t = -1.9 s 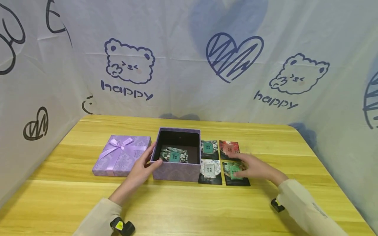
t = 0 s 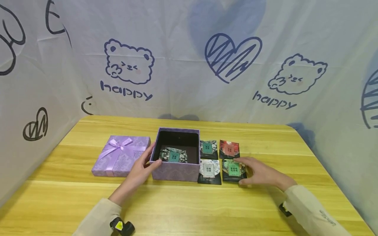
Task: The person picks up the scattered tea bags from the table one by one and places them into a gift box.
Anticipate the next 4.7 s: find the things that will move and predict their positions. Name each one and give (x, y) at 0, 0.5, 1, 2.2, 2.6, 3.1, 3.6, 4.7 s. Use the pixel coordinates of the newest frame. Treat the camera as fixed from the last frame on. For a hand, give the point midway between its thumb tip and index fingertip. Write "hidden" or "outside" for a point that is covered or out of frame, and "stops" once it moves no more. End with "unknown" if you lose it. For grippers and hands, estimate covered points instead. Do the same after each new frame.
light green tea bag: (234, 171) (234, 168) (231, 161) (220, 143) (214, 137) (202, 134) (191, 135) (176, 143)
right hand: (232, 168) (232, 165) (230, 160) (219, 143) (213, 137) (202, 134) (192, 135) (177, 142)

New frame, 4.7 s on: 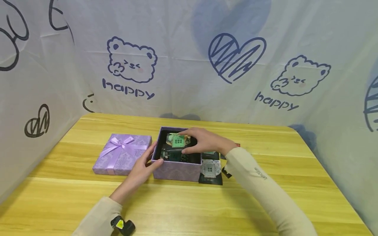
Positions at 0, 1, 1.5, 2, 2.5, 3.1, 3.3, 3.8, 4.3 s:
light green tea bag: (178, 142) (176, 156) stops
red tea bag: (238, 146) (238, 146) (238, 146) (238, 146) (238, 146) (230, 151) stops
right hand: (179, 142) (177, 144) (183, 138) (200, 136) (217, 141) (227, 149) stops

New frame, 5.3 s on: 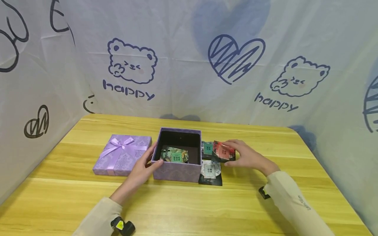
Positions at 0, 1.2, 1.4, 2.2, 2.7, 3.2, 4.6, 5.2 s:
red tea bag: (224, 152) (213, 143) (207, 141) (190, 142) (181, 144) (178, 147) (179, 155) (179, 155)
right hand: (220, 151) (210, 142) (204, 140) (188, 141) (179, 144) (176, 146) (181, 140) (203, 140)

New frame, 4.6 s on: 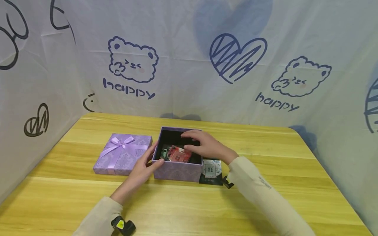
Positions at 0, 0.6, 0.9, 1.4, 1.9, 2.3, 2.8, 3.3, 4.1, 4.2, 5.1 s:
white tea bag: (211, 172) (211, 172) (211, 172) (211, 172) (211, 172) (211, 172) (212, 170) (217, 165) (219, 153) (217, 152) (193, 143)
right hand: (182, 140) (204, 139) (210, 149) (209, 165) (208, 171) (208, 171) (209, 168) (215, 163) (217, 152) unknown

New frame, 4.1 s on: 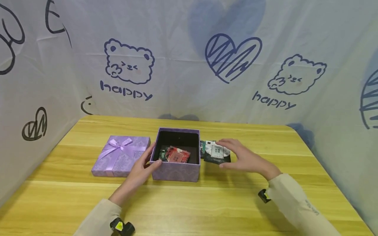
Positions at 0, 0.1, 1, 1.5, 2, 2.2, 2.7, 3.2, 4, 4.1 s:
white tea bag: (217, 152) (214, 151) (190, 143) (179, 145) (174, 151) (175, 150) (174, 149) (185, 156) stops

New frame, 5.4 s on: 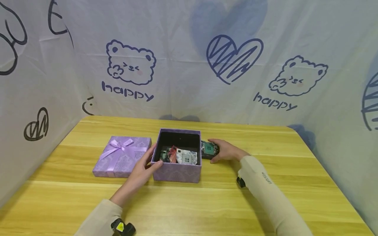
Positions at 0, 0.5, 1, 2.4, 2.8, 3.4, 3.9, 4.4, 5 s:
teal tea bag: (210, 150) (210, 150) (211, 150) (215, 151) (215, 150) (206, 143) (196, 142) (186, 144) (177, 147)
right hand: (207, 148) (207, 148) (208, 148) (212, 151) (212, 149) (205, 142) (195, 141) (185, 142) (178, 146)

